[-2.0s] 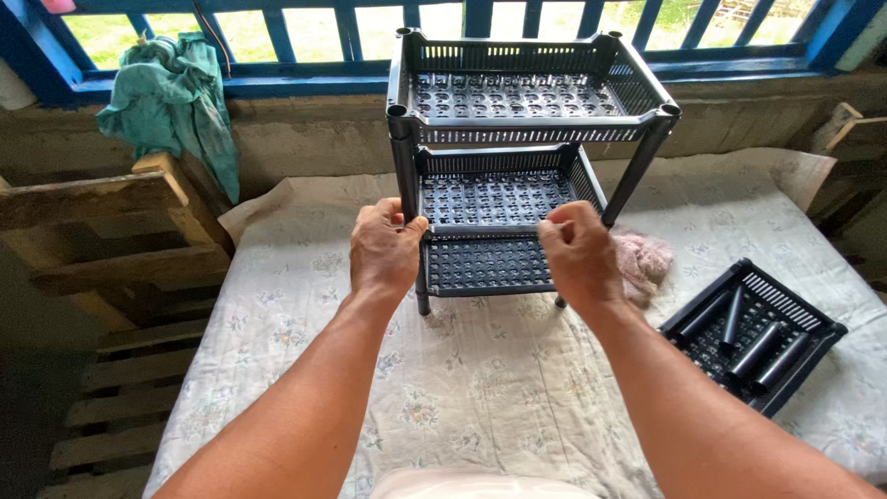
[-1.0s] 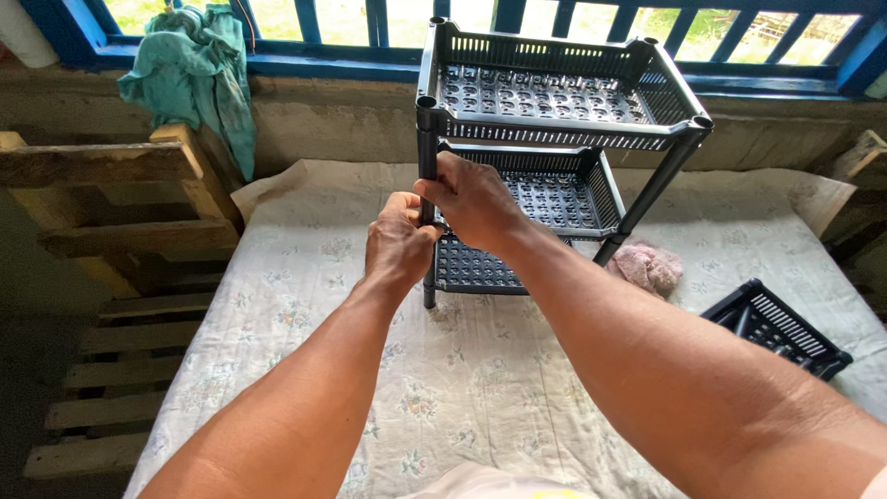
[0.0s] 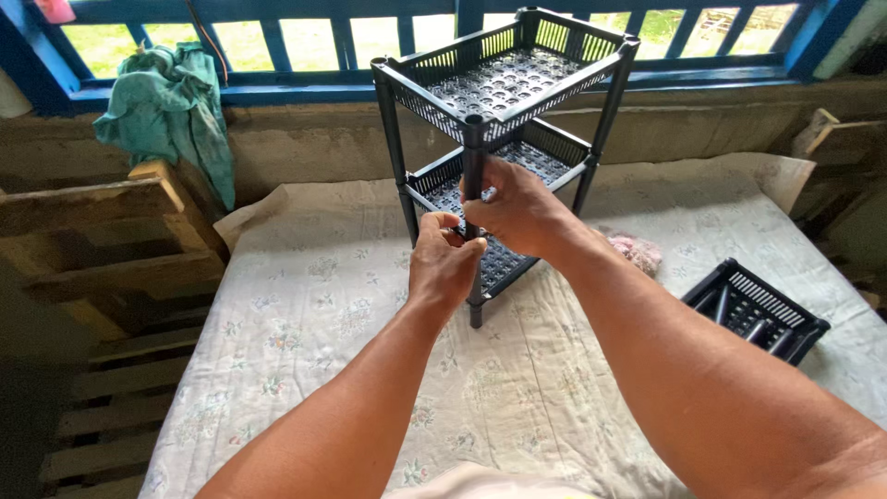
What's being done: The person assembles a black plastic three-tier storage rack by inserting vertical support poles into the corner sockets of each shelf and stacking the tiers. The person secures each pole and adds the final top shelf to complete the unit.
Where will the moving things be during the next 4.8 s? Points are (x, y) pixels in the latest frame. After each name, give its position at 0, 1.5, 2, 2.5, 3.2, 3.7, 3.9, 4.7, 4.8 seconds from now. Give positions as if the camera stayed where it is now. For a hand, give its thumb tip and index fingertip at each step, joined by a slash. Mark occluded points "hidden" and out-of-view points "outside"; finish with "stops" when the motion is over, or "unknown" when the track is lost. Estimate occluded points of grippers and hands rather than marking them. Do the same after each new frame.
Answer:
black three-tier plastic rack: (499, 159) (501, 177) (498, 176) (496, 178) (496, 180) (494, 179) (495, 175) (487, 182) (488, 181)
left hand: (480, 245)/(456, 225) (435, 236)/(430, 217) (438, 222)/(433, 213) (443, 199)/(437, 197) (443, 207)/(435, 200) (438, 229)/(437, 204) (437, 230)/(441, 204) (435, 230)/(436, 199) (436, 221)/(437, 197)
right hand: (469, 211)/(468, 197) (543, 233)/(545, 224) (541, 236)/(546, 229) (542, 231)/(548, 235) (543, 230)/(545, 229) (540, 234)/(547, 231) (544, 224)/(544, 217) (562, 227)/(556, 210) (555, 216)/(556, 205)

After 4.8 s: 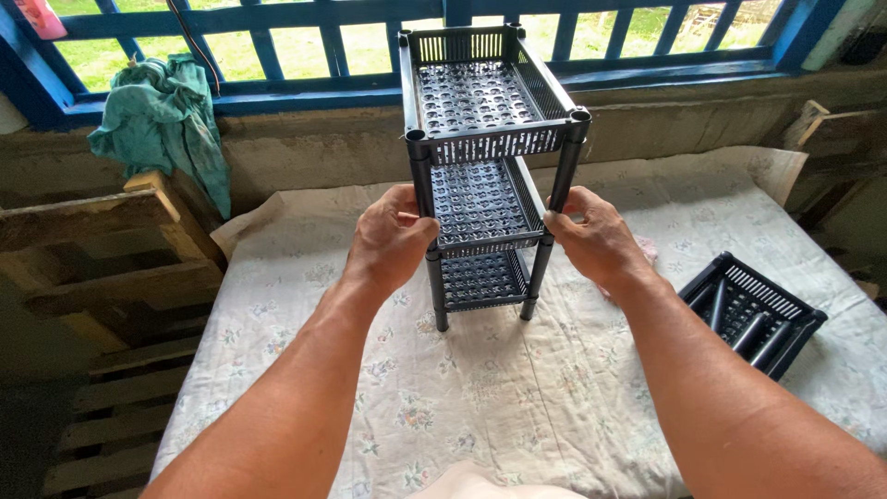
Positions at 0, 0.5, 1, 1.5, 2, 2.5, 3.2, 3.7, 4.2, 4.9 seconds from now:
left hand: (432, 225)/(432, 202) (445, 223)/(442, 218) (447, 226)/(439, 218) (443, 189)/(421, 167) (421, 111)/(427, 126) (416, 115)/(421, 129) (430, 234)/(430, 214) (446, 210)/(448, 196) (442, 218)/(443, 207) (448, 232)/(439, 228)
right hand: (550, 216)/(551, 205) (543, 222)/(544, 224) (544, 226)/(548, 222) (551, 199)/(553, 183) (591, 101)/(562, 127) (586, 104)/(554, 129) (571, 222)/(564, 216) (550, 213)/(553, 208) (550, 219)/(551, 212) (541, 227)/(549, 223)

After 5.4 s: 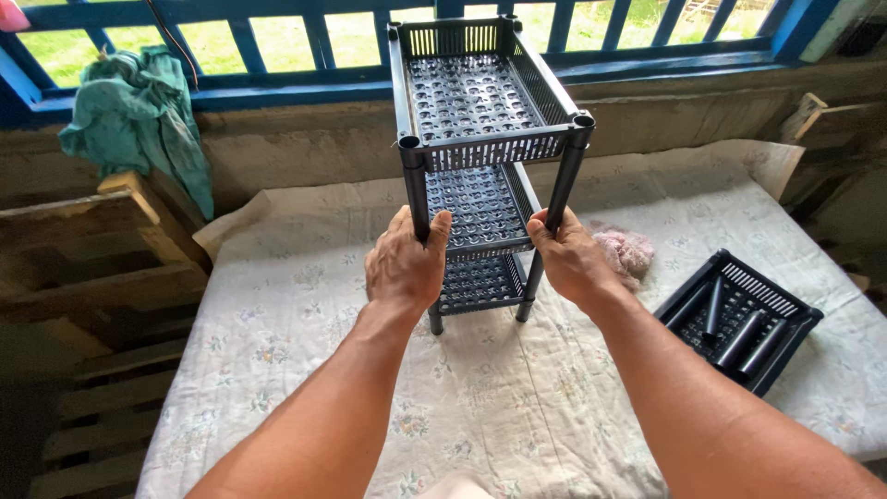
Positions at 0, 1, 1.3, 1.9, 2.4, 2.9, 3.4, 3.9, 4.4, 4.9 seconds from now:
left hand: (445, 214)/(430, 224) (451, 224)/(434, 265) (449, 230)/(435, 266) (437, 245)/(422, 237) (437, 254)/(428, 250) (436, 261)/(433, 257) (436, 257)/(427, 258) (446, 258)/(435, 254) (446, 260)/(432, 252) (436, 257)/(426, 248)
right hand: (529, 220)/(529, 226) (535, 222)/(535, 223) (536, 224)/(540, 218) (547, 226)/(548, 223) (544, 238)/(547, 230) (538, 244)/(539, 234) (537, 237)/(543, 233) (549, 238)/(555, 236) (552, 240)/(559, 235) (541, 242)/(544, 237)

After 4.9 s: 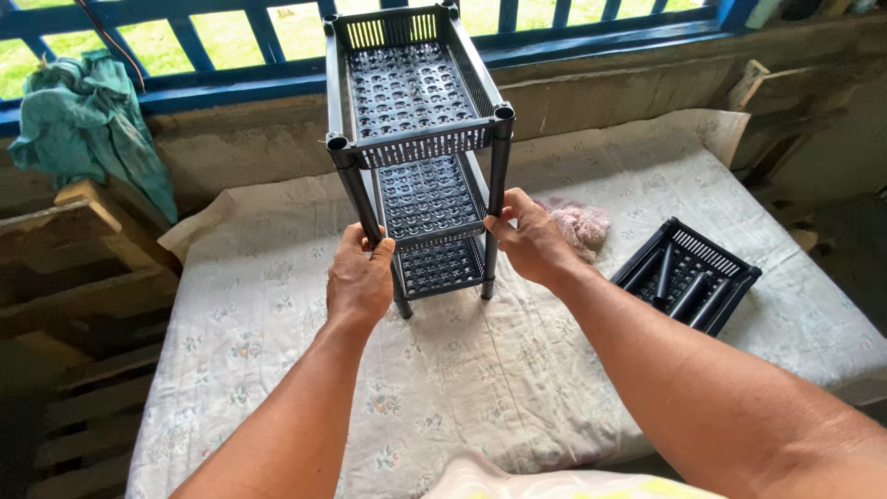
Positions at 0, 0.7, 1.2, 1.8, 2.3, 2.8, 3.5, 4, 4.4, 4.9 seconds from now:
black plastic basket shelf: (685, 281) (685, 281) (685, 281) (685, 281) (685, 281) (687, 268) (641, 300) (544, 340) (521, 339) (519, 354)
black plastic support pole: (642, 270) (642, 270) (642, 270) (642, 270) (642, 270) (642, 270) (642, 270) (642, 270) (642, 270) (501, 322)
left hand: (389, 241)/(379, 233) (391, 247)/(379, 234) (389, 279)/(375, 266) (534, 279)/(532, 264) (625, 259)/(609, 243) (621, 269)/(609, 253) (558, 308)/(548, 303) (470, 320)/(468, 312) (465, 310)/(464, 303) (475, 326)/(473, 323)
right hand: (487, 220)/(491, 215) (490, 220)/(494, 215) (491, 216)/(494, 211) (572, 248)/(576, 247) (654, 267)/(667, 266) (660, 263)/(666, 255) (597, 296)/(598, 286) (548, 331)/(551, 329) (533, 332)/(538, 321) (522, 332)/(523, 308)

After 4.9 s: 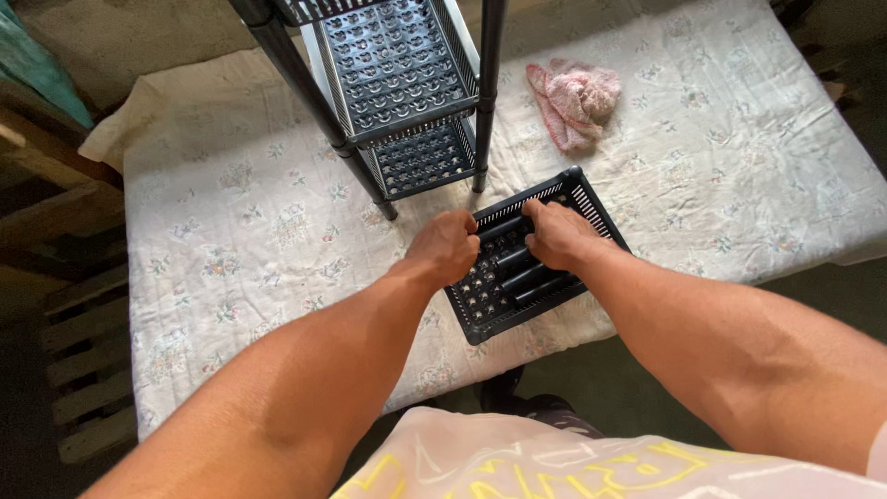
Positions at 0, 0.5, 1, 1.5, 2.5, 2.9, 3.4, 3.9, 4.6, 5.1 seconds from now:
black three-tier plastic rack: (395, 72) (395, 72) (395, 72) (395, 72) (395, 72) (395, 72) (391, 47) (395, 49) (385, 52) (380, 51)
black plastic support pole: (502, 226) (495, 249) (502, 210) (508, 65) outside outside outside outside outside outside
left hand: (476, 241)/(473, 235) (480, 258)/(472, 242) (493, 209)/(481, 194) (538, 96)/(524, 94) outside outside outside outside outside outside
right hand: (529, 240)/(528, 212) (528, 252)/(521, 235) (527, 237)/(527, 217) (514, 144)/(515, 123) outside outside outside outside outside outside

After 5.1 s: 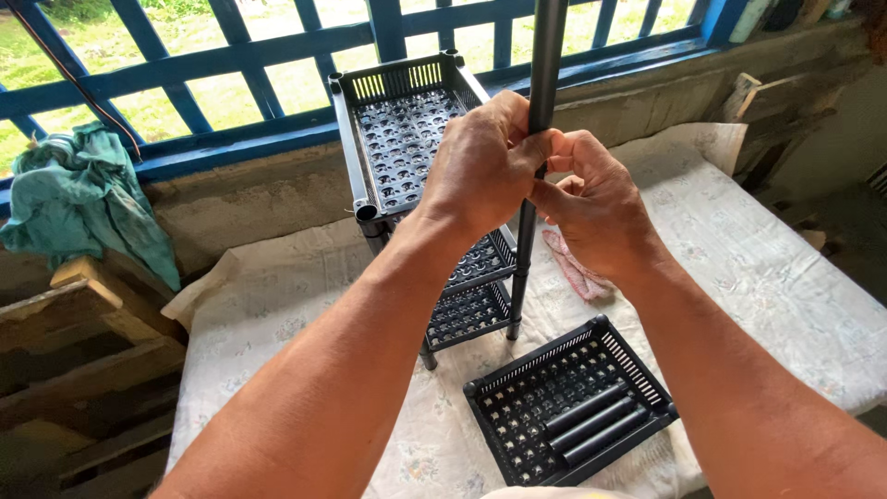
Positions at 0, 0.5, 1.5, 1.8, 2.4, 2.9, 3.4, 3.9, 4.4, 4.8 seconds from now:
black three-tier plastic rack: (430, 222) (425, 221) (426, 224) (429, 222) (449, 239) stops
black plastic basket shelf: (570, 408) (570, 408) (570, 408) (570, 408) (570, 408) (570, 408) (570, 408) (570, 408) (570, 408) (580, 365)
black plastic support pole: (545, 76) (538, 75) (529, 76) (534, 79) (531, 108) (531, 108) hidden hidden hidden hidden
black plastic support pole: (586, 408) (586, 408) (586, 408) (586, 408) (586, 408) (586, 408) (586, 408) (589, 391) (599, 375) (607, 370)
left hand: (549, 136)/(544, 132) (552, 149)/(527, 159) (554, 150)/(535, 159) (554, 158)/(529, 167) (560, 252)/(558, 242) (546, 373)/(538, 359) (549, 415)/(532, 402) (566, 423)/(543, 400) (537, 383)/(515, 357) (536, 373)/(514, 350)
right hand: (524, 183)/(525, 150) (523, 185)/(527, 163) (525, 188)/(526, 159) (528, 188)/(527, 153) (553, 232)/(554, 191) (573, 385)/(570, 370) (589, 416)/(573, 394) (586, 411)/(572, 386) (603, 372)/(596, 362) (602, 367)/(591, 351)

